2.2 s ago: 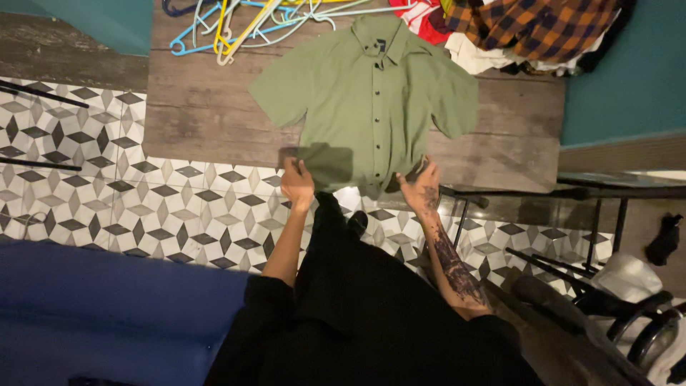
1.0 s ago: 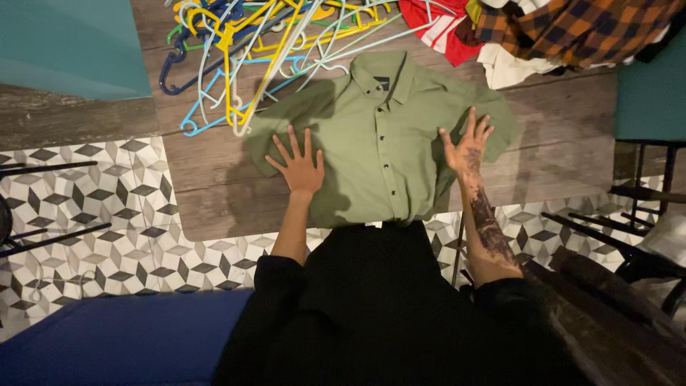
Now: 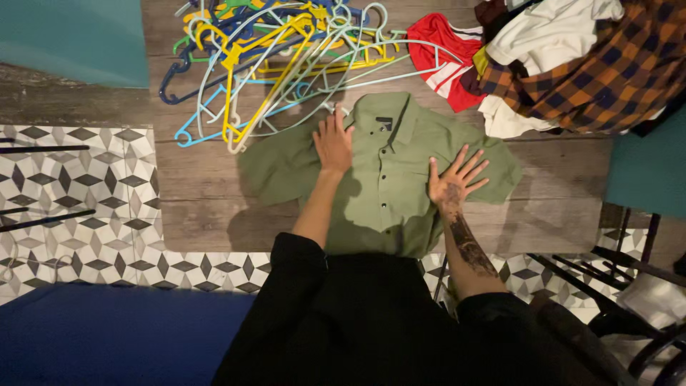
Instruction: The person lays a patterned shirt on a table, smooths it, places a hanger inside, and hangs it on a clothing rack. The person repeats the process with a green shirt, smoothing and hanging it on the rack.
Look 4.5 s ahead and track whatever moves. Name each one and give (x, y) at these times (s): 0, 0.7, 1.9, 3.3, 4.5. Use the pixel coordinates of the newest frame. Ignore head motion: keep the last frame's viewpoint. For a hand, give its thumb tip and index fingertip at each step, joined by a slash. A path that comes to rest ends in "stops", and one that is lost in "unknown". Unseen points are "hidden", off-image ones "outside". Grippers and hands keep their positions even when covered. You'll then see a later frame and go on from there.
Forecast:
green short-sleeved shirt: (382, 177) (381, 172) (376, 194) (369, 206) (391, 210)
left hand: (352, 131)/(338, 107) (349, 124)/(351, 115) (337, 200)/(319, 172) (329, 238)/(310, 217) (342, 235)/(317, 198)
right hand: (432, 159)/(468, 145) (433, 156)/(467, 142) (420, 207)/(459, 183) (394, 231)/(421, 200) unknown

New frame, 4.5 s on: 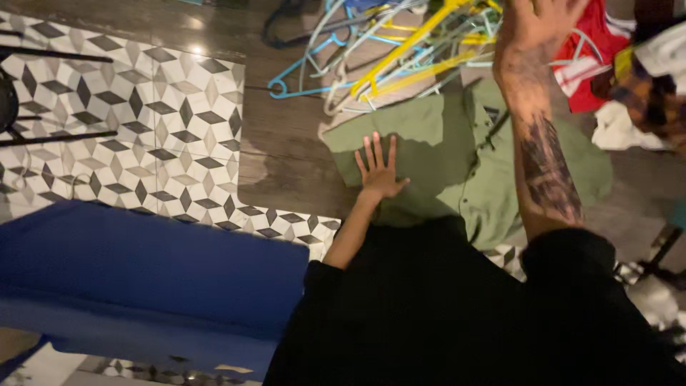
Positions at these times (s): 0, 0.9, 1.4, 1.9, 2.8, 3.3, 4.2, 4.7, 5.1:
yellow plastic hanger: hidden (464, 171) (464, 171) (464, 171) (462, 169) (461, 178) (481, 196) stops
left hand: (410, 180)/(391, 135) (380, 161)/(388, 138) (439, 153)/(444, 127) (445, 140)/(455, 106) (440, 160)/(446, 144) (433, 183)/(427, 159) (445, 229)/(432, 200) stops

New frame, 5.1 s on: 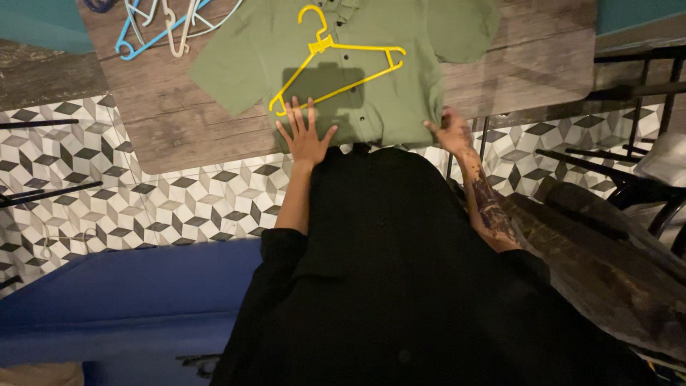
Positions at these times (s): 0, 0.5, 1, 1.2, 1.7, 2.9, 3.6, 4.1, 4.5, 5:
yellow plastic hanger: (331, 66) (331, 66) (331, 66) (331, 66) (331, 66) (351, 64) (355, 75) stops
left hand: (336, 129)/(309, 101) (337, 129)/(309, 102) (336, 131)/(308, 103) (336, 129)/(308, 102) (337, 130)/(309, 102) (300, 110)/(268, 86) (279, 76)/(262, 51) (273, 82)/(240, 66) (303, 138)/(278, 123) (285, 147)/(278, 151)
right hand: (429, 121)/(440, 112) (484, 32)/(506, 24) outside (491, 6)/outside (422, 77)/(451, 33) (395, 85)/(399, 77) (404, 57)/(442, 19) (412, 56)/(454, 22) (400, 116)/(435, 71) (438, 119)/(445, 119)

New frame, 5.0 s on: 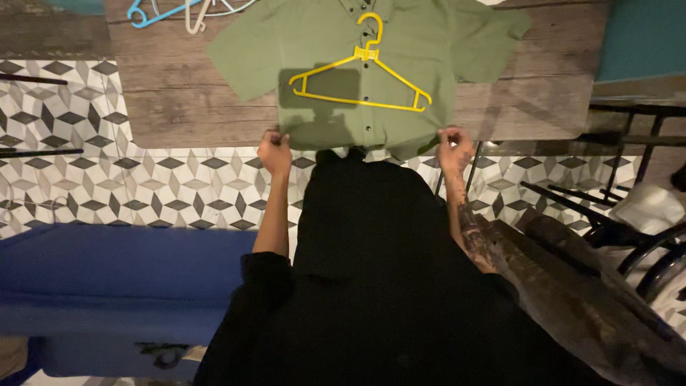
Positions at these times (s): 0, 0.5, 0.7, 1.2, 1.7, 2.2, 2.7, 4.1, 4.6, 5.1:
green short-sleeved shirt: (367, 66) (365, 72) (364, 70) (370, 66) (370, 66) (370, 66) (354, 58) (344, 44) (347, 60) (356, 75)
yellow plastic hanger: (362, 78) (362, 78) (362, 78) (373, 76) (366, 91) (381, 71) (435, 18) (344, 4) (360, 3) outside
left hand: (288, 135)/(280, 138) (289, 142)/(277, 136) (287, 145)/(271, 128) (305, 147)/(297, 120) (316, 129)/(300, 117) (320, 124)/(302, 117) (363, 48)/(353, 26) (363, 12)/outside (345, 24)/(331, 16) (333, 24)/(324, 28)
right hand: (440, 129)/(447, 130) (440, 128)/(450, 125) (436, 129)/(450, 117) (398, 97)/(408, 71) (374, 82)/(385, 60) (397, 51)/(398, 42) outside outside outside outside

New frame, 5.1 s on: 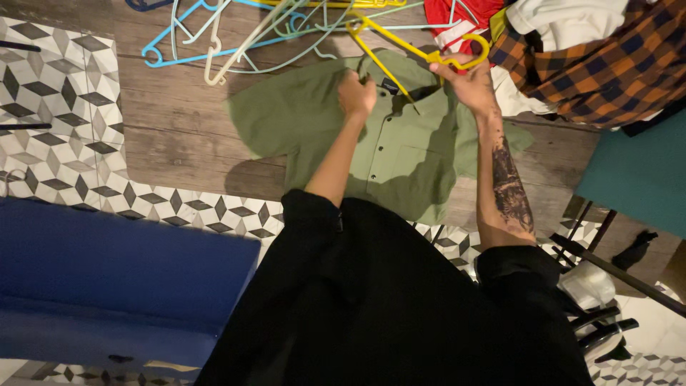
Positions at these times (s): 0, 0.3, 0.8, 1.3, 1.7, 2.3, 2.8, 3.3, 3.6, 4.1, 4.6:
yellow plastic hanger: (420, 73) (413, 85) (417, 91) (421, 102) (420, 102) (415, 104) (387, 57) stops
left hand: (369, 76)/(358, 75) (349, 73)/(353, 75) (352, 68)/(353, 75) (356, 88)/(348, 86) (359, 89)/(351, 84) (355, 82)/(348, 75) (380, 75)/(364, 68) (374, 124)/(371, 104) (377, 116)/(378, 100) (376, 104)/(382, 89) (383, 96)/(383, 91)
right hand: (433, 67)/(438, 63) (432, 81)/(444, 64) (437, 93)/(442, 87) (440, 107)/(447, 91) (440, 114)/(455, 87) (433, 110)/(437, 97) (393, 59)/(411, 27) (413, 122)/(454, 97) (408, 120)/(448, 95) (387, 102)/(398, 93) (393, 101)/(394, 96)

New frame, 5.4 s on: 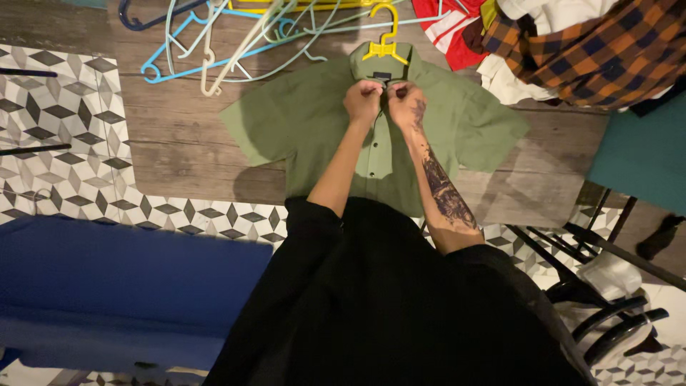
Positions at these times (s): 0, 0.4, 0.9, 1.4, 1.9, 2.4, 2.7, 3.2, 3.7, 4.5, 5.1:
left hand: (378, 90)/(378, 86) (380, 87)/(378, 85) (378, 88)/(378, 85) (378, 86)/(379, 84) (378, 87)/(379, 84) (380, 88)/(379, 86) (384, 85)/(381, 89) (380, 92)/(376, 91) (374, 93)/(373, 91) (378, 101)/(377, 94) (365, 100)/(361, 84)
right hand: (391, 88)/(395, 89) (391, 89)/(393, 89) (389, 93)/(389, 92) (387, 95)/(388, 92) (388, 94)/(388, 92) (390, 94)/(386, 90) (384, 94)/(387, 92) (380, 99)/(385, 97) (383, 98)/(384, 96) (389, 100)/(384, 97) (391, 97)/(393, 90)

